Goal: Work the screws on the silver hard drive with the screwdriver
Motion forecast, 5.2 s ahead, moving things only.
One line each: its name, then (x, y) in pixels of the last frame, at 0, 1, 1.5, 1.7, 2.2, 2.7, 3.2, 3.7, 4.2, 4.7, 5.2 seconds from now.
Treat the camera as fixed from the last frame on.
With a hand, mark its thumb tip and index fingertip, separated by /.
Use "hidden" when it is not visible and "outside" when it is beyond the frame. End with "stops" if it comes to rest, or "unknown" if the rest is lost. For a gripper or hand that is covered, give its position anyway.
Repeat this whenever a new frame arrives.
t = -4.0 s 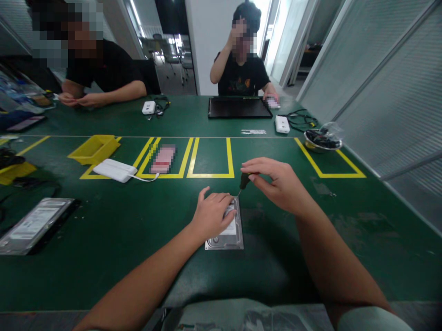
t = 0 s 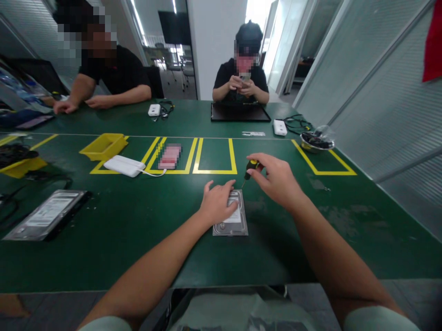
black and yellow screwdriver: (249, 173) (272, 190) (277, 180) (277, 180) (277, 180) (277, 185) stops
left hand: (237, 202)/(237, 183) (225, 206)/(223, 185) (225, 204)/(224, 185) (225, 204)/(224, 184) (225, 204)/(224, 185) (226, 205)/(224, 185) (227, 203)/(224, 184) (228, 199)/(223, 181) stops
right hand: (252, 171)/(248, 159) (273, 197)/(267, 192) (276, 195)/(270, 188) (278, 195)/(271, 190) (269, 198)/(266, 191) (235, 243)/(231, 213) (238, 237)/(232, 212) (239, 233)/(234, 209) (241, 232)/(237, 207) (315, 191)/(316, 187) (332, 191)/(333, 190)

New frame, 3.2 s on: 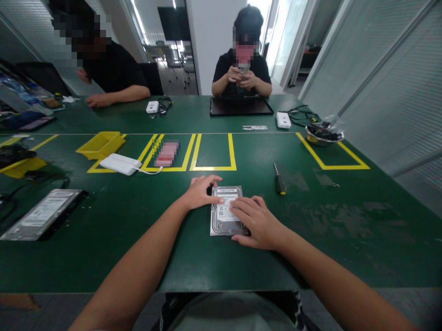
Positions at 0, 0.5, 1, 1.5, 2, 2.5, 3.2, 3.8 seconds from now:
right hand: (235, 238)/(229, 211) (236, 233)/(231, 207) (238, 232)/(234, 206) (322, 187)/(323, 183) (341, 187)/(343, 185) (337, 186)/(339, 187) (340, 180)/(343, 185) (249, 194)/(250, 198)

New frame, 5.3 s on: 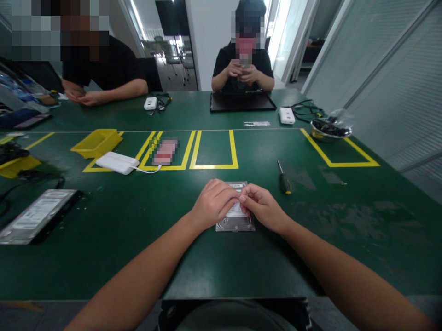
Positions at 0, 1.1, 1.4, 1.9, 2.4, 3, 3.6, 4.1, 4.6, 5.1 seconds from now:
small screw: (240, 198) (234, 188) (230, 186) (234, 182) (217, 197) (218, 203) stops
left hand: (236, 200)/(239, 197) (230, 193)/(235, 190) (229, 188)/(229, 188) (232, 183)/(231, 184) (217, 196)/(215, 198) (217, 203)/(219, 204) stops
right hand: (239, 196)/(243, 200) (240, 197)/(234, 191) (238, 200)/(239, 203) (233, 213)/(233, 215) stops

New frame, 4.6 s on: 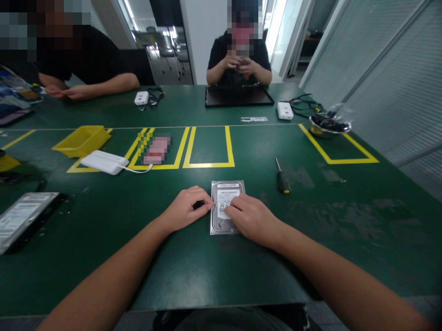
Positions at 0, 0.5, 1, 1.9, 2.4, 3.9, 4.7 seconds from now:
black and yellow screwdriver: (282, 178) (282, 178) (282, 178) (282, 178) (282, 178) (279, 169) (283, 159)
right hand: (229, 215)/(230, 217) (230, 215)/(231, 217) (230, 215)/(231, 217) (230, 215)/(231, 217) (230, 216)/(231, 217) (276, 183)/(281, 177) (285, 166)/(287, 160)

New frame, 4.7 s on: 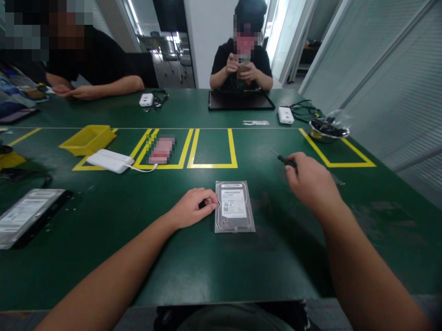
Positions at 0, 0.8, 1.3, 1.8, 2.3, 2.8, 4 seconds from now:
black and yellow screwdriver: (286, 161) (249, 163) (220, 177) (220, 178) (221, 179) stops
right hand: (288, 167)/(290, 161) (258, 156)/(255, 138) (224, 176)/(223, 169) (222, 176)/(221, 169) (225, 179)/(222, 173) (235, 175)/(225, 173) (236, 175)/(228, 175)

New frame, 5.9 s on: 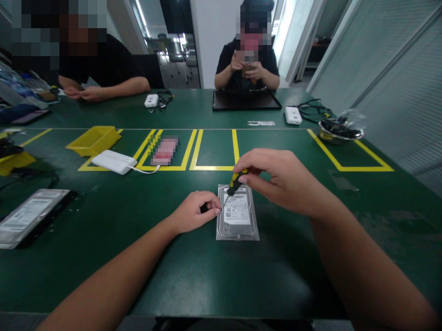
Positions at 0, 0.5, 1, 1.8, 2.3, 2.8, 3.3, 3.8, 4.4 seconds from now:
right hand: (244, 177)/(235, 176) (247, 176)/(238, 173) (248, 175)/(240, 172) (247, 175)/(240, 172) (248, 174)/(240, 172) stops

